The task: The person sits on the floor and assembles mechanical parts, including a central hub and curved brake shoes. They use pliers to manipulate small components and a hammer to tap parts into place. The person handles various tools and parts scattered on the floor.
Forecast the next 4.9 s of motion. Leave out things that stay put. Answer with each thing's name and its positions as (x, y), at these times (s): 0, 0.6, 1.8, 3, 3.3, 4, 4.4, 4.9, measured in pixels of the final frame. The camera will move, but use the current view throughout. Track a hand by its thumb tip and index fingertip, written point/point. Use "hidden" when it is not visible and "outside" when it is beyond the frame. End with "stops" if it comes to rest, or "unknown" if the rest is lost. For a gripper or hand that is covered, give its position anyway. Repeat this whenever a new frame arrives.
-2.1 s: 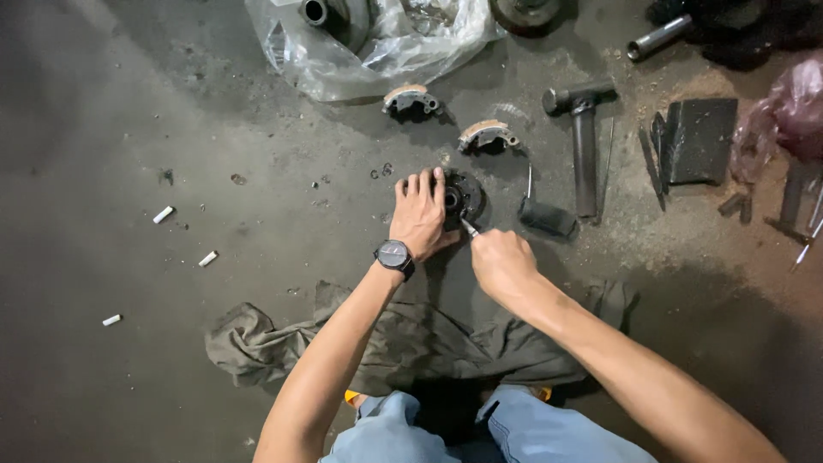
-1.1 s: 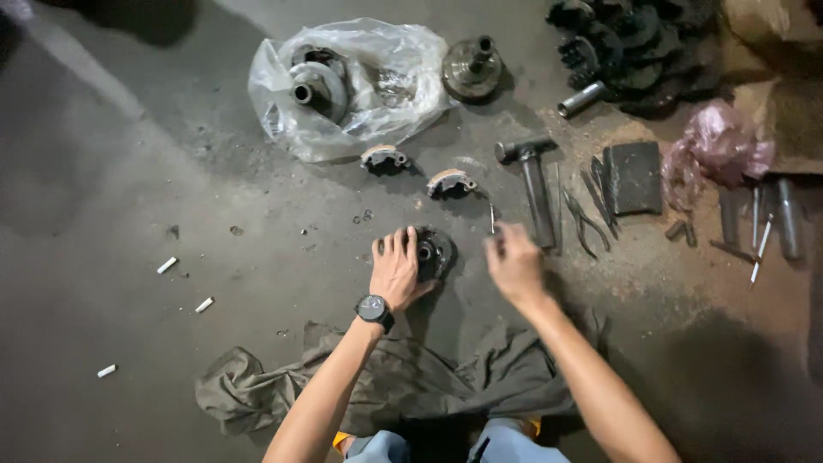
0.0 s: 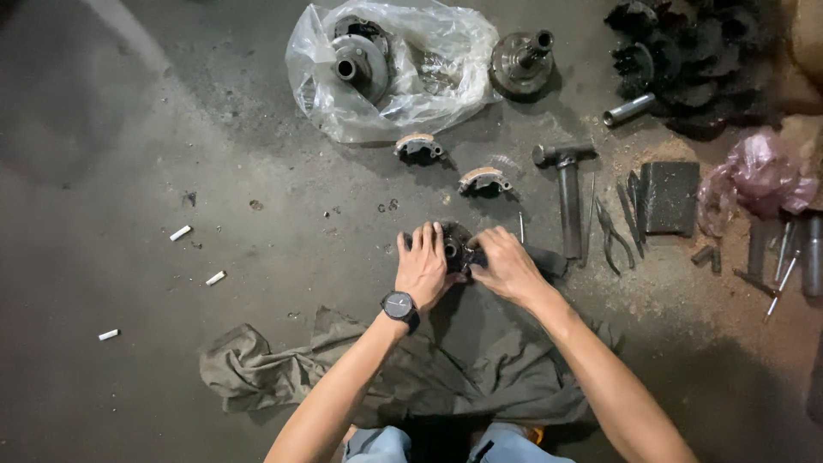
round metal hub plate: (451, 250) (445, 260) (444, 244) (444, 246) (432, 244) (432, 244) (448, 247) (452, 248)
dark worn brake shoe: (475, 256) (399, 238) (362, 249) (362, 249) (362, 249) hidden hidden hidden
dark worn brake shoe: hidden hidden hidden (476, 245) (458, 253) (353, 240) (363, 247) (363, 247)
left hand: (461, 277)/(435, 223) (403, 243)/(393, 233) (449, 264)/(444, 246) (440, 265)/(442, 248) (463, 268)/(455, 254) (346, 248)/(349, 233) (449, 269)/(446, 249) (447, 266)/(442, 241)
right hand: (475, 270)/(474, 245) (423, 244)/(420, 235) (452, 243)/(480, 217) (464, 259)/(476, 241) (474, 251)/(471, 242) (428, 227)/(425, 210) (491, 239)/(490, 231) (457, 241)/(476, 214)

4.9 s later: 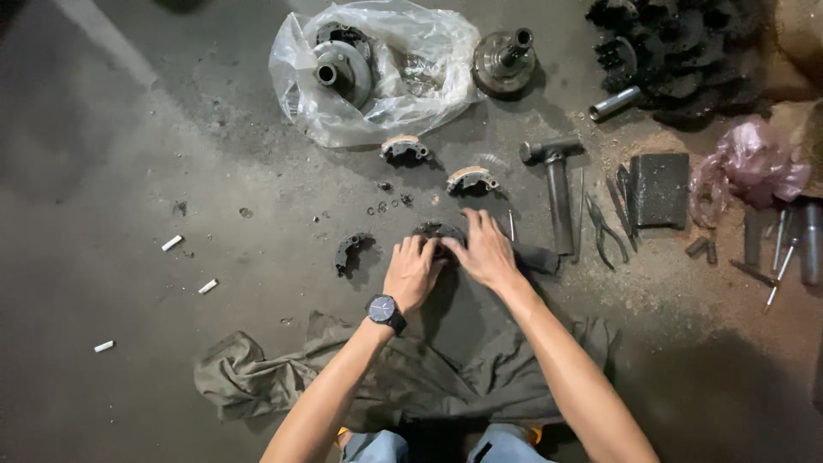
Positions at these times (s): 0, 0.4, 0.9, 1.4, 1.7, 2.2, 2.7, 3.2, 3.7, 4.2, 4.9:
dark worn brake shoe: hidden (466, 244) (464, 243) (461, 242) (455, 241) (429, 247) (337, 259) (348, 250) stops
left hand: (440, 262)/(434, 237) (436, 261)/(435, 240) (437, 260)/(436, 242) (471, 268)/(452, 242) (459, 257)/(446, 246) (432, 264)/(418, 245) (331, 258)/(325, 248) (389, 278)/(384, 247) (436, 265)/(437, 241) stops
right hand: (449, 237)/(467, 208) (472, 223)/(499, 217) (467, 258)/(466, 229) (472, 237)/(470, 226) (473, 237)/(465, 229) (466, 229)/(464, 221) (421, 210)/(407, 201) (464, 221)/(463, 212) (455, 282)/(454, 268) (452, 273)/(459, 258) (454, 271)/(456, 256)

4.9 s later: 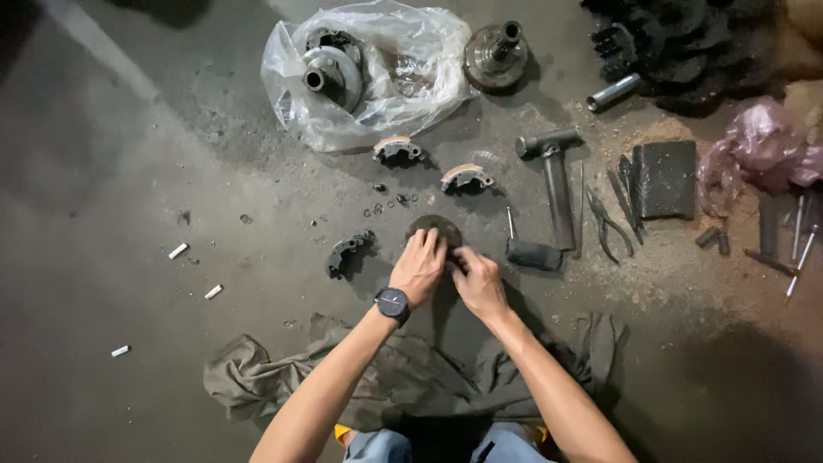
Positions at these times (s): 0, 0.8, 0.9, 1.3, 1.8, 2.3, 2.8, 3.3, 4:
tan-lined brake shoe: (467, 176) (454, 179) (467, 184) (458, 308) (454, 260) (451, 258) hidden hidden hidden
tan-lined brake shoe: hidden hidden (457, 176) (457, 176) (457, 176) (457, 176) (446, 178) (461, 265) (472, 273)
left hand: (435, 262)/(439, 234) (425, 256)/(432, 230) (427, 257)/(428, 227) (454, 315)/(451, 299) (430, 253)/(430, 228) (432, 252)/(431, 231) (430, 253)/(437, 227) (441, 277)/(445, 252) (423, 270)/(431, 240)
right hand: (454, 269)/(455, 254) (473, 181)/(461, 165) (469, 204)/(470, 179) (488, 317)/(477, 303) (460, 273)/(459, 242) (457, 275)/(457, 245) (463, 187)/(451, 162) (492, 277)/(481, 260) (469, 288)/(471, 256)

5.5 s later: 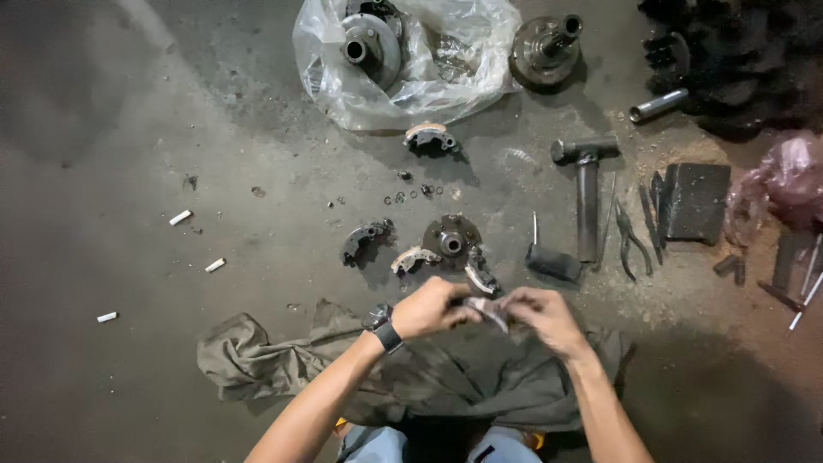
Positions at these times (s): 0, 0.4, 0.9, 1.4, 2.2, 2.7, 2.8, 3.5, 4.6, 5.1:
round metal hub plate: (451, 242) (453, 239) (445, 260) (452, 264) (452, 246) (450, 243) (450, 247) (449, 241) (458, 239) (461, 239)
tan-lined brake shoe: (414, 258) (414, 258) (410, 242) (409, 246) hidden hidden hidden (483, 266) (500, 246) (502, 236)
tan-lined brake shoe: (480, 273) (480, 273) (480, 273) (480, 273) (486, 234) (458, 221) (457, 222) (451, 217) stops
tan-lined brake shoe: (486, 310) (480, 241) (469, 254) (464, 243) (423, 226) hidden hidden hidden hidden hidden
left hand: (478, 315)/(480, 293) (451, 256)/(447, 240) (443, 280)/(453, 258) (445, 274)/(451, 233) (456, 256)/(434, 218) (447, 260)/(433, 217) (446, 258)/(431, 216) (446, 250)/(434, 206) (451, 257)/(419, 236) (463, 278)/(445, 209)
right hand: (509, 308)/(502, 307) (475, 245)/(471, 217) (475, 268)/(470, 244) (530, 234)/(535, 220) (507, 258)/(512, 233) (471, 223)/(467, 216) (469, 221)/(465, 214) (478, 287)/(482, 246) (505, 209)/(505, 199) (496, 239)/(505, 226)

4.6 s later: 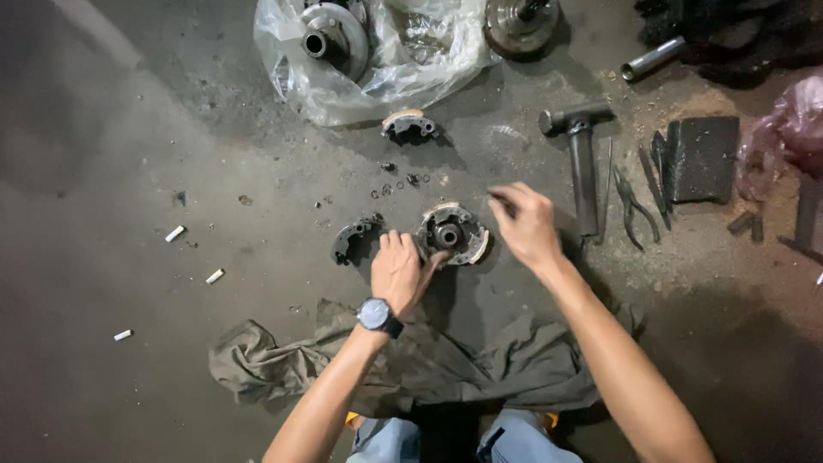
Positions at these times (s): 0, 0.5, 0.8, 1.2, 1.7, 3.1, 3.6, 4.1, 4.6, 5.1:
round metal hub plate: (447, 237) (451, 237) (451, 239) (452, 236) (451, 237) (465, 255) (440, 261) (466, 257) (455, 259) (473, 248)
tan-lined brake shoe: (478, 244) (476, 232) (476, 225) (493, 226) hidden hidden hidden hidden hidden hidden
left hand: (442, 255)/(409, 237) (457, 275)/(431, 208) (454, 276)/(432, 212) (456, 276)/(430, 211) (452, 268)/(431, 212) (477, 303)/(461, 213) (423, 244)/(440, 231) (470, 312)/(444, 206) (462, 285)/(452, 216) (475, 301)/(450, 198)
right hand: (491, 202)/(491, 191) (486, 233)/(496, 219) (468, 228)/(488, 210) (486, 224)/(510, 203) (468, 228)/(470, 217) (476, 289)/(474, 217) (459, 326)/(469, 217) (467, 297)/(477, 211) (464, 313)/(490, 205) (475, 305)/(487, 202)

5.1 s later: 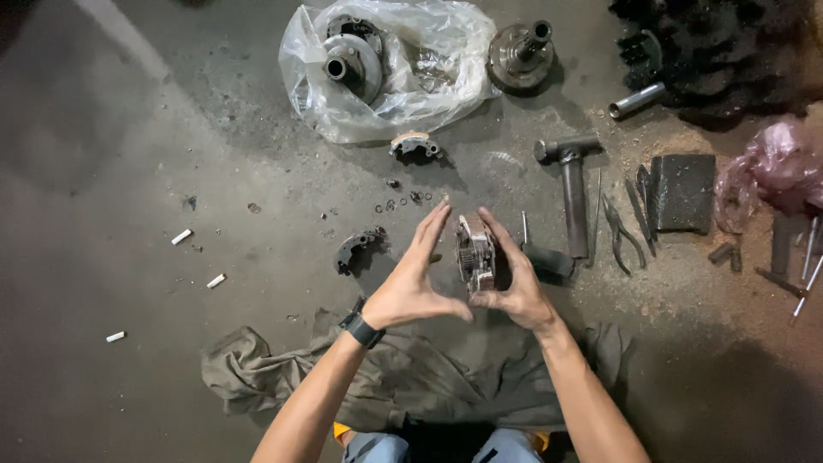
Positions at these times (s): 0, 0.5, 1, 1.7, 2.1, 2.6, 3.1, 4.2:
round metal hub plate: (469, 253) (455, 257) (459, 242) (450, 236) (450, 236) (438, 238) (441, 242) (450, 233)
left hand: (470, 305)/(449, 206) (463, 295)/(458, 216) (463, 265)/(472, 220) (404, 202)/(405, 188) (412, 198)/(414, 187) (429, 265)/(433, 255) (420, 270)/(425, 255) (257, 277)/(238, 283)
right hand: (470, 307)/(483, 211) (482, 276)/(500, 211) (500, 206)/(503, 193) (473, 188)/(478, 184) (473, 208)/(472, 202) (435, 216)/(436, 209) (431, 204)/(434, 193) (522, 220)/(521, 212)

